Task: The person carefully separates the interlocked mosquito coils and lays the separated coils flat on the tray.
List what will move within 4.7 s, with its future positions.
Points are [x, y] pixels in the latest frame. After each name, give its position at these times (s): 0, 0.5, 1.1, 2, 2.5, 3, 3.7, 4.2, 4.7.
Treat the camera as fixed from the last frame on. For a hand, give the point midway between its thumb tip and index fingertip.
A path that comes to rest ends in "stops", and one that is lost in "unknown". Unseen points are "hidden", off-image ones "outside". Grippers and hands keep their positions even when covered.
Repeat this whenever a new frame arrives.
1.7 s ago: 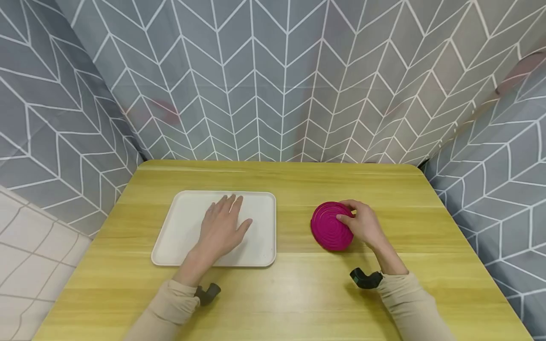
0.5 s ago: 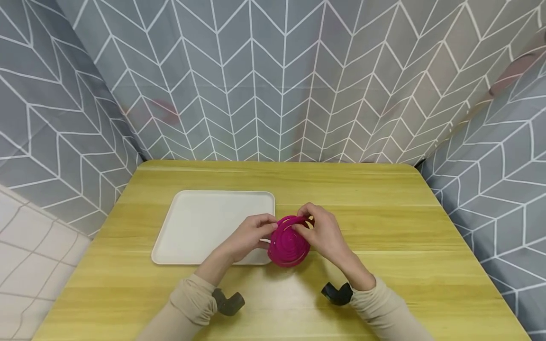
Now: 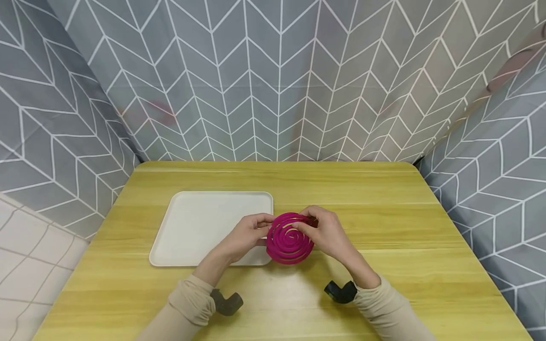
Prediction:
magenta spiral mosquito coil: [289, 239] [286, 237] [286, 235] [289, 234] [288, 232] [289, 225] [289, 234] stops
magenta spiral mosquito coil: [291, 238] [287, 236] [289, 233] [290, 233] [291, 230] [292, 224] [292, 234] stops

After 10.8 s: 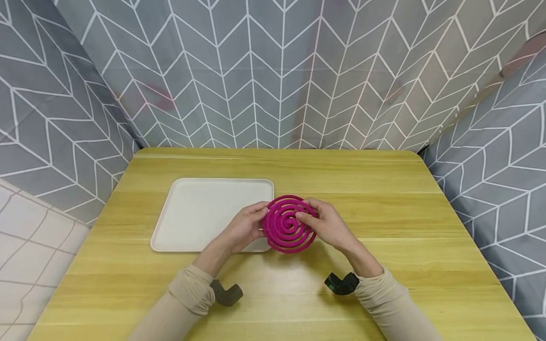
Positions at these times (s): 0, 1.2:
magenta spiral mosquito coil: [288, 224] [199, 210]
magenta spiral mosquito coil: [291, 224] [270, 218]
left hand: [272, 209] [178, 203]
right hand: [293, 214] [280, 208]

